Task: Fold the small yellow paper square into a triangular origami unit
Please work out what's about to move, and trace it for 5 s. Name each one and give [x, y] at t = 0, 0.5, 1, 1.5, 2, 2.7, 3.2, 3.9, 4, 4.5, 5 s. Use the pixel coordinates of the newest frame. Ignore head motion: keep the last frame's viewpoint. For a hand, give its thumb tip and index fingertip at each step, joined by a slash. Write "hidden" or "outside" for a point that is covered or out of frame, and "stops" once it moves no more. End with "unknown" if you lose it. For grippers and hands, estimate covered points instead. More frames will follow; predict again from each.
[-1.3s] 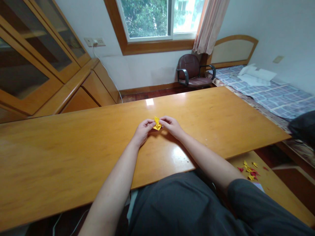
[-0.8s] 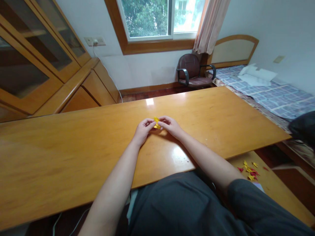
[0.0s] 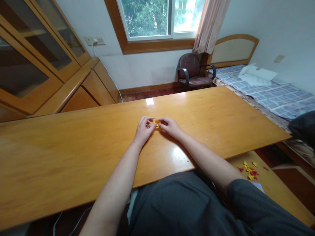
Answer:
right hand: [159, 125]/[156, 122] [158, 127]/[156, 120] [158, 125]/[157, 120] [158, 124]/[157, 122] [158, 124]/[158, 121] [160, 123]/[159, 117] [159, 122]/[163, 119] [160, 121]/[160, 121] stops

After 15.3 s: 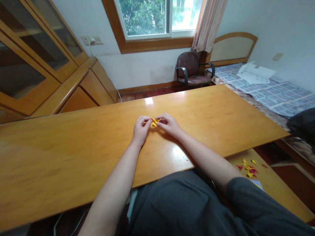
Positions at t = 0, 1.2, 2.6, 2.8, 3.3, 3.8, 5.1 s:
yellow origami paper: [154, 123] [157, 126] [157, 127] [158, 128] [157, 127] [157, 127] [157, 123]

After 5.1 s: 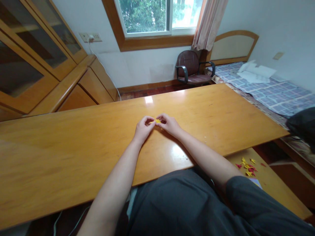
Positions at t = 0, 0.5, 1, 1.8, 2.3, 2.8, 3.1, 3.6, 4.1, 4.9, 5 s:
left hand: [155, 123]/[154, 121] [156, 122]/[153, 120] [156, 121]/[153, 121] [157, 123]/[156, 124] [154, 121]/[153, 123] [156, 122]/[155, 125] [154, 121]/[153, 124] [153, 120]/[152, 123] [154, 122]/[153, 125] [151, 119]/[150, 121] [150, 119]/[150, 120]

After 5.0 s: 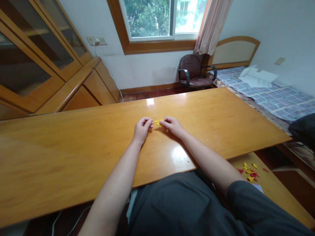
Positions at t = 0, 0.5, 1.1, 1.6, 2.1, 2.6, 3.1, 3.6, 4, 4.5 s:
left hand: [152, 120]/[152, 122] [157, 124]/[156, 125] [158, 124]/[157, 123] [157, 125]/[157, 128] [155, 124]/[154, 126] [155, 123]/[153, 125] [156, 123]/[155, 126] [155, 122]/[154, 127] [156, 125]/[157, 119] [158, 125]/[160, 124]

